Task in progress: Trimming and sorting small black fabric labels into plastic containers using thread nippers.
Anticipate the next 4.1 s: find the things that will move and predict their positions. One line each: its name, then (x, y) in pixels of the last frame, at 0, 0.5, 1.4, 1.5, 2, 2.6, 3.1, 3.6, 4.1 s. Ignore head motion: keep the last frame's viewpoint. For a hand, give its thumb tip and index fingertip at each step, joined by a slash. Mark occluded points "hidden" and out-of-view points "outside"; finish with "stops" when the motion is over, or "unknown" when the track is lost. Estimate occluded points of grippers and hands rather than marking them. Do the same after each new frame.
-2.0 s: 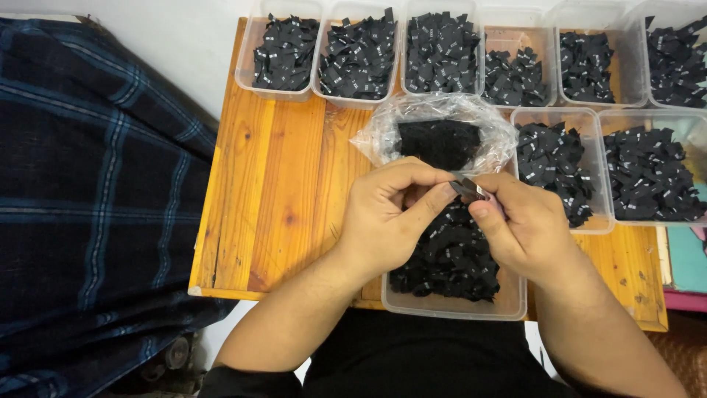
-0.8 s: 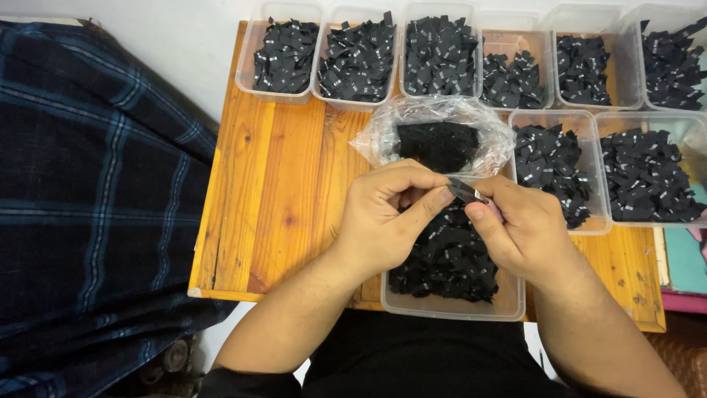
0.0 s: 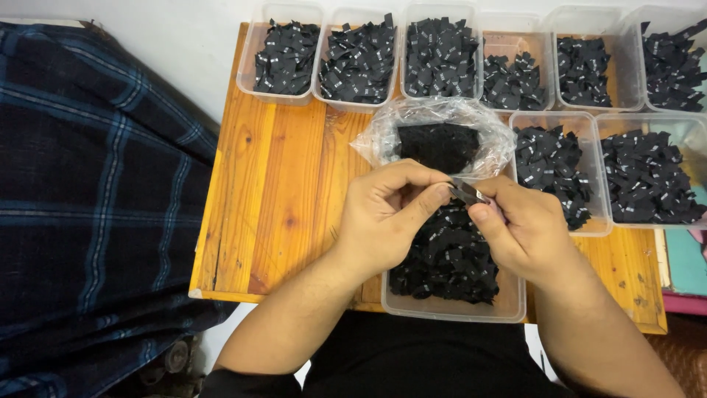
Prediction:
pink-handled thread nippers: (477, 197) (478, 196) (524, 183) (528, 179) (535, 164) (533, 166) (524, 181) (518, 178) (518, 174)
small black fabric label: (452, 185) (452, 184) (473, 192) (477, 189) (489, 167) (484, 166) (445, 173) (327, 98) hidden
left hand: (450, 186)/(453, 184) (450, 186)/(453, 185) (440, 184)/(449, 155) (434, 180)/(439, 150) (474, 223)/(478, 216) (465, 189)/(464, 182) (437, 170)/(440, 167) (339, 92)/(344, 95) (434, 159)/(442, 150)
right hand: (477, 197)/(469, 203) (478, 195)/(469, 203) (489, 185)/(491, 195) (494, 181)/(495, 191) (511, 162)/(510, 165) (501, 167)/(502, 172) (499, 175)/(496, 154) (492, 175)/(492, 158) (494, 168)/(489, 159)

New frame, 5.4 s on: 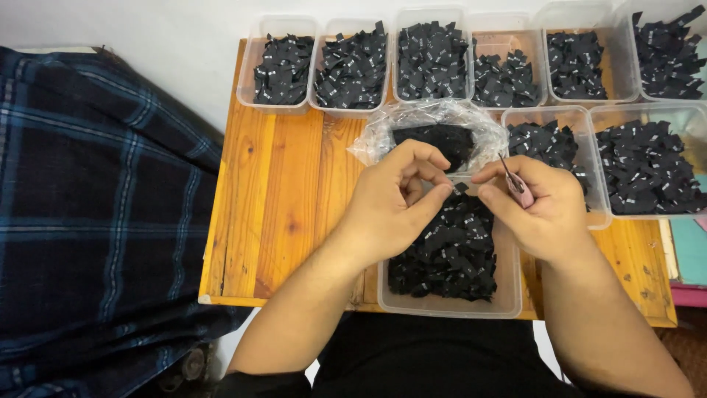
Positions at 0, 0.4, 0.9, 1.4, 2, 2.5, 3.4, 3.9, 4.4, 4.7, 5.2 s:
pink-handled thread nippers: (516, 185) (510, 189) (516, 185) (475, 185) (472, 188) (472, 187) (478, 183) (500, 165) (497, 171) (494, 170) (481, 182)
small black fabric label: (460, 188) (464, 193) (468, 186) (442, 171) (440, 170) (440, 170) (448, 167) (443, 173) (433, 163) (445, 174) (441, 170)
left hand: (447, 189)/(447, 170) (464, 201)/(462, 174) (460, 191)/(468, 182) (438, 172)/(442, 170) (435, 170)/(438, 168) (436, 169)/(440, 169) (436, 170)/(440, 162) (437, 177)/(443, 174) (437, 179)/(433, 171) (443, 186)/(435, 156) (436, 174)/(443, 167)
right hand: (482, 190)/(478, 184) (475, 192)/(477, 188) (482, 182)/(481, 179) (479, 185)/(466, 192) (478, 187)/(466, 197) (476, 186)/(465, 197) (483, 180)/(472, 190) (502, 175)/(489, 169) (499, 179)/(484, 171) (499, 179)/(484, 171) (483, 193)/(477, 174)

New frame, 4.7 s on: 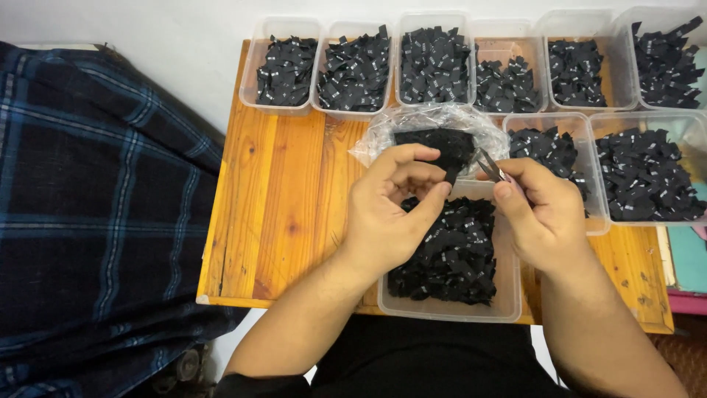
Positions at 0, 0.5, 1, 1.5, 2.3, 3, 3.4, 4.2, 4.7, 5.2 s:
pink-handled thread nippers: (497, 174) (484, 185) (484, 196) (484, 197) (487, 197) (485, 201) (497, 184) (493, 172) (472, 187) (499, 186)
small black fabric label: (450, 177) (445, 173) (452, 181) (452, 184) (454, 186) (452, 190) (445, 177) (415, 158) (396, 140) (458, 189)
left hand: (447, 188)/(440, 158) (440, 176)/(448, 169) (448, 186)/(452, 184) (449, 189)/(452, 189) (448, 191)/(452, 190) (449, 195)/(452, 195) (437, 180)/(447, 171) (402, 156)/(413, 138) (382, 141)/(389, 126) (458, 192)/(453, 165)
right hand: (502, 182)/(487, 174) (486, 196)/(480, 177) (483, 203)/(472, 183) (482, 205)/(472, 186) (485, 205)/(477, 189) (482, 206)/(475, 193) (494, 186)/(487, 173) (485, 182)/(499, 156) (464, 201)/(474, 180) (467, 200)/(474, 181)

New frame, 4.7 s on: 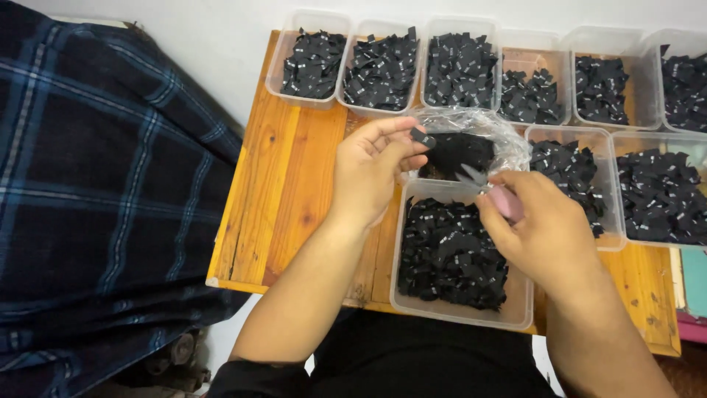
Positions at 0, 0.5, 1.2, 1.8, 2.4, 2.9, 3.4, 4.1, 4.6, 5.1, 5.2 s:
pink-handled thread nippers: (492, 191) (520, 192) (583, 107) (552, 146) (569, 170) (575, 171) (490, 166) (503, 155) (485, 152) (497, 172) (493, 173)
small black fabric label: (422, 138) (480, 191) hidden hidden hidden hidden hidden hidden hidden hidden hidden
left hand: (408, 138)/(416, 124) (482, 193)/(479, 165) (430, 179)/(425, 156) (428, 185)/(446, 160) (414, 232)/(433, 234) (409, 227)/(434, 232) (437, 181)/(445, 167) (434, 181)/(441, 165) (435, 176)/(436, 154) (439, 172)/(431, 149) (438, 170)/(432, 146)
right hand: (483, 204)/(494, 184) (487, 203)/(496, 184) (572, 116)/(577, 125) (533, 151)/(528, 162) (551, 149)/(545, 140) (552, 149)/(545, 142) (467, 206)/(487, 149) (482, 190)/(496, 136) (506, 159)/(498, 167) (461, 185)/(461, 174) (464, 185)/(460, 171)

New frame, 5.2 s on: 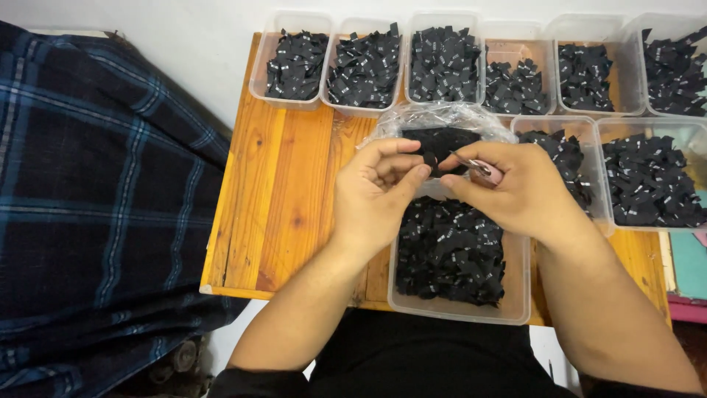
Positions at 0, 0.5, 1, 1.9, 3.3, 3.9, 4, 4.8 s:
pink-handled thread nippers: (478, 168) (482, 165) (481, 166) (480, 163) (464, 180) (479, 157) (482, 155) (485, 152)
small black fabric label: (431, 161) (439, 172) (445, 173) (425, 163) (433, 176) (428, 165) (423, 163) (422, 160)
left hand: (424, 168)/(417, 144) (428, 168)/(423, 144) (436, 177)/(439, 163) (427, 174)/(420, 145) (433, 186)/(432, 171) (425, 176)/(424, 164) (422, 172)/(420, 162) (421, 172)/(419, 156)
right hand: (450, 182)/(445, 168) (456, 170)/(449, 166) (461, 172)/(455, 169) (474, 179)/(479, 159) (460, 195)/(465, 172) (476, 164)/(483, 148) (474, 162)/(482, 129) (476, 164)/(475, 120)

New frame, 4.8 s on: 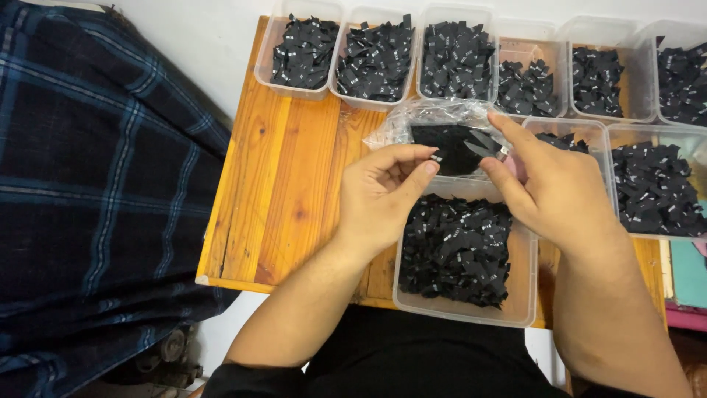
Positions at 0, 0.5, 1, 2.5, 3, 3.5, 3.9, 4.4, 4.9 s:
pink-handled thread nippers: (499, 153) (517, 173) (492, 205) (523, 174) (478, 178) stops
small black fabric label: (437, 157) (466, 174) (459, 163) (456, 167) (443, 164) (443, 165) stops
left hand: (436, 169)/(435, 153) (460, 181)/(463, 169) (459, 175)/(466, 174) (450, 177)/(451, 169) (441, 172)/(442, 166) (444, 175)/(445, 169) (446, 176)/(445, 172) stops
right hand: (490, 164)/(491, 119) (479, 173)/(481, 172) (477, 195)/(468, 187) (491, 180)/(486, 164) (481, 188)/(468, 181) stops

